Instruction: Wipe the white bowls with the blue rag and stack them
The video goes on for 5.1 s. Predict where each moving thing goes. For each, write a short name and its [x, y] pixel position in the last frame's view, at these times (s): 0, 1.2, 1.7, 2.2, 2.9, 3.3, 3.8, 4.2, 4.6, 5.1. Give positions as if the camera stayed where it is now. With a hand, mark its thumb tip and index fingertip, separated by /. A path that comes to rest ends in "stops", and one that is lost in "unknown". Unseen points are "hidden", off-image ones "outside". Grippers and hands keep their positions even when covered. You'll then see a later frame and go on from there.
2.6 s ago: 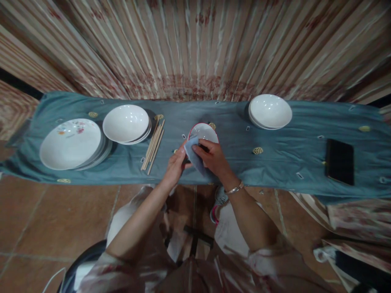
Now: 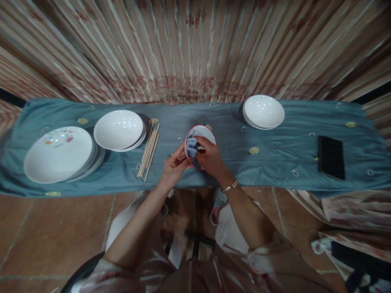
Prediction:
blue rag: [192, 147] [203, 137] [207, 138] [207, 151] [199, 161] [195, 155] [193, 149] [196, 146] [198, 154] [195, 153]
right hand: [190, 150]/[186, 141] [205, 132]/[204, 130] [213, 140]/[208, 135] [214, 153]/[206, 150] [201, 163]/[193, 160] [196, 158]/[188, 151] [195, 151]/[189, 143] [202, 150]/[194, 143] [202, 156]/[196, 151] [195, 154]/[187, 146]

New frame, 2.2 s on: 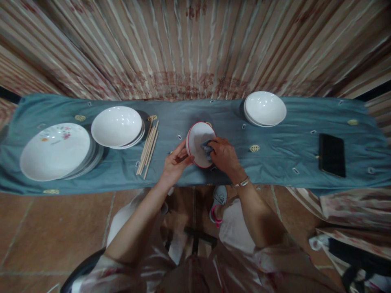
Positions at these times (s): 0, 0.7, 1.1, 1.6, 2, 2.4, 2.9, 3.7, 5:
blue rag: [207, 148] [199, 159] [195, 152] [193, 146] [196, 144] [198, 151] [195, 150] [204, 131] [213, 166]
right hand: [214, 150]/[206, 148] [201, 160]/[193, 158] [195, 156]/[188, 149] [195, 148]/[189, 140] [202, 147]/[194, 140] [202, 154]/[196, 149] [194, 152]/[186, 144] [205, 133]/[203, 124] [213, 162]/[207, 161]

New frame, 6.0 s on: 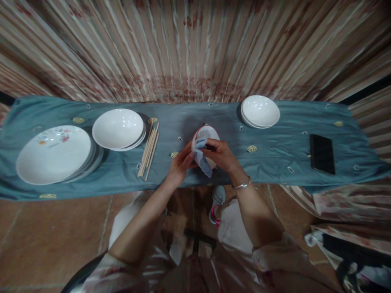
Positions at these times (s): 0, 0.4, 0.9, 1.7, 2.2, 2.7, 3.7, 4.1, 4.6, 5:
white bowl with red rim: [206, 146] [206, 147] [205, 147] [205, 148] [204, 150] [205, 150] [185, 132] [183, 130] [186, 131] [188, 133]
blue rag: [201, 155] [201, 143] [202, 145] [204, 145] [199, 136] [207, 137] [199, 146] [195, 148] [197, 147] [202, 145]
left hand: [196, 152]/[196, 141] [204, 161]/[196, 142] [202, 161]/[196, 142] [202, 160]/[197, 141] [203, 163]/[198, 143] [203, 164]/[197, 145] [185, 151]/[173, 131] [183, 150]/[169, 130] [183, 149]/[179, 139] [179, 147]/[181, 143]
right hand: [195, 150]/[194, 150] [197, 141]/[195, 138] [205, 144]/[202, 140] [203, 143]/[200, 137] [205, 145]/[194, 129] [211, 137]/[209, 125] [198, 145]/[201, 153] [192, 146]/[192, 151] [197, 145]/[200, 149] [202, 143]/[205, 148]

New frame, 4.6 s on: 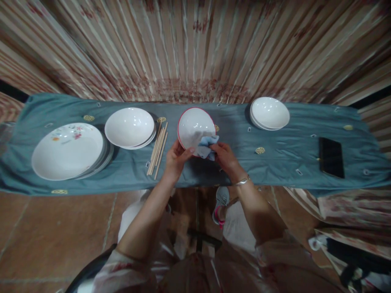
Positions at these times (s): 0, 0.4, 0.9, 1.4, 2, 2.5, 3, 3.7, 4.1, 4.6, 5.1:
white bowl with red rim: [197, 131] [199, 132] [195, 131] [199, 131] [202, 137] [193, 141] [195, 141] [191, 142] stops
blue rag: [206, 146] [212, 145] [205, 148] [208, 147] [214, 149] [214, 140] [225, 136] [192, 132] [197, 131] [191, 137] [196, 130]
left hand: [194, 149]/[189, 138] [191, 146]/[192, 142] [193, 147]/[190, 141] [199, 151]/[192, 136] [195, 158]/[201, 157] [201, 159]/[205, 161] [191, 147]/[191, 147] [191, 147]/[189, 145] [192, 150]/[191, 141] [191, 151]/[189, 144] [189, 151]/[188, 140]
right hand: [207, 144]/[209, 149] [212, 143]/[214, 148] [202, 147]/[203, 154] [207, 146]/[209, 152] [214, 145]/[216, 153] [218, 138]/[222, 149] [228, 130]/[229, 132] [197, 145]/[190, 129] [199, 140]/[195, 124] [192, 150]/[183, 131] [201, 139]/[192, 124]

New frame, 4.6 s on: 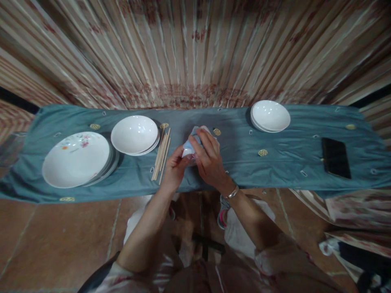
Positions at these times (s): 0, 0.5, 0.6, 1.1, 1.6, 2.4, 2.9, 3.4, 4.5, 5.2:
white bowl with red rim: [195, 148] [195, 148] [196, 148] [197, 146] [202, 145] [207, 146] [200, 148] [196, 150] [197, 147] [203, 146]
blue rag: [194, 142] [199, 135] [205, 132] [211, 137] [214, 134] [220, 129] [209, 130] [204, 133] [212, 135] [218, 130]
left hand: [194, 156]/[192, 149] [193, 155]/[191, 145] [192, 156]/[191, 146] [191, 158]/[189, 147] [195, 160]/[194, 150] [200, 162]/[198, 153] [197, 156]/[190, 143] [194, 153]/[189, 147] [192, 153]/[187, 146] [198, 157]/[194, 150]
right hand: [196, 155]/[187, 137] [204, 143]/[195, 129] [209, 138]/[200, 127] [212, 130]/[205, 129] unknown

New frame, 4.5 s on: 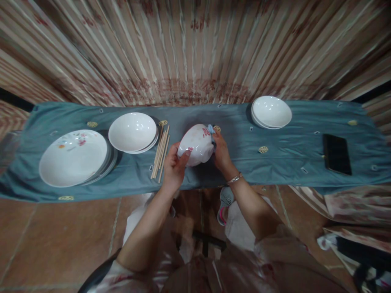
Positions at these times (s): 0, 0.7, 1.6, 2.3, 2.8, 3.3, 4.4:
white bowl with red rim: [196, 145] [202, 143] [199, 145] [196, 146] [196, 145] [198, 145] [205, 142]
blue rag: [211, 132] [218, 127] [211, 126] [206, 130] [211, 130] [214, 132] [222, 125]
left hand: [191, 150]/[186, 144] [197, 155]/[193, 148] [198, 157]/[188, 141] [197, 152]/[190, 144] [194, 150]/[187, 144] [195, 153]/[189, 145] [200, 156]/[194, 151]
right hand: [212, 133]/[207, 128] [220, 128]/[214, 124] [214, 131]/[208, 122] [209, 135]/[201, 126] [212, 131]/[206, 127] [214, 135]/[207, 130] [223, 127]/[217, 121]

